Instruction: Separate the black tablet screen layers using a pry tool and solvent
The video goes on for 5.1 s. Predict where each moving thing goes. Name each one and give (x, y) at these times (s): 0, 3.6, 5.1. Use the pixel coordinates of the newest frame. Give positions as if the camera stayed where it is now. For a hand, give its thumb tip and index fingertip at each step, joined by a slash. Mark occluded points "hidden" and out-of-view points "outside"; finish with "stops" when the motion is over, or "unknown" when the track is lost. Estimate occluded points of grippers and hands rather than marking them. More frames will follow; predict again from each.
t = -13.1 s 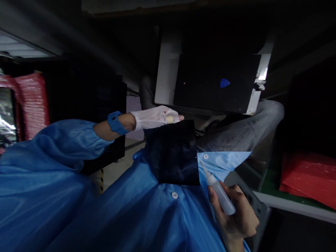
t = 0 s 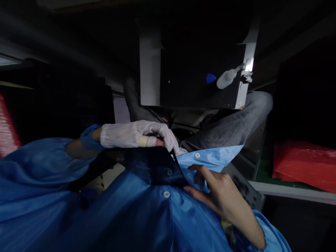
black tablet screen: (153, 165) (144, 161) (149, 165)
translucent solvent squeeze bottle: (227, 78) (242, 122) (231, 76)
right hand: (186, 187)/(190, 174) (233, 124)/(248, 120) (182, 173)/(186, 180)

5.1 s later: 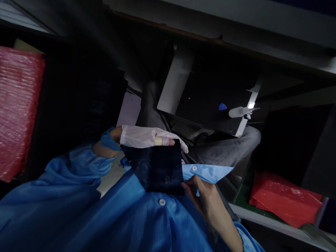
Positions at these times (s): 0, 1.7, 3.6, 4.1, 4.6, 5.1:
black tablet screen: (158, 167) (153, 164) hidden (167, 168) (182, 174) (174, 174)
right hand: (185, 182)/(187, 189) (185, 194)/(185, 199) (175, 216)/(179, 191) (222, 190)/(208, 184) (224, 190)/(216, 188) (215, 185)/(207, 183)

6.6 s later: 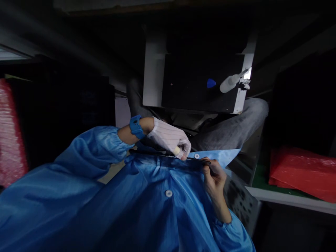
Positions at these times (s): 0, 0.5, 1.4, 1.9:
left hand: (179, 156)/(179, 160) (184, 151)/(180, 153) (191, 159)/(190, 163) unknown
right hand: (204, 165)/(199, 164) (213, 167)/(227, 153) (230, 167)/(218, 174) (221, 167)/(219, 172)

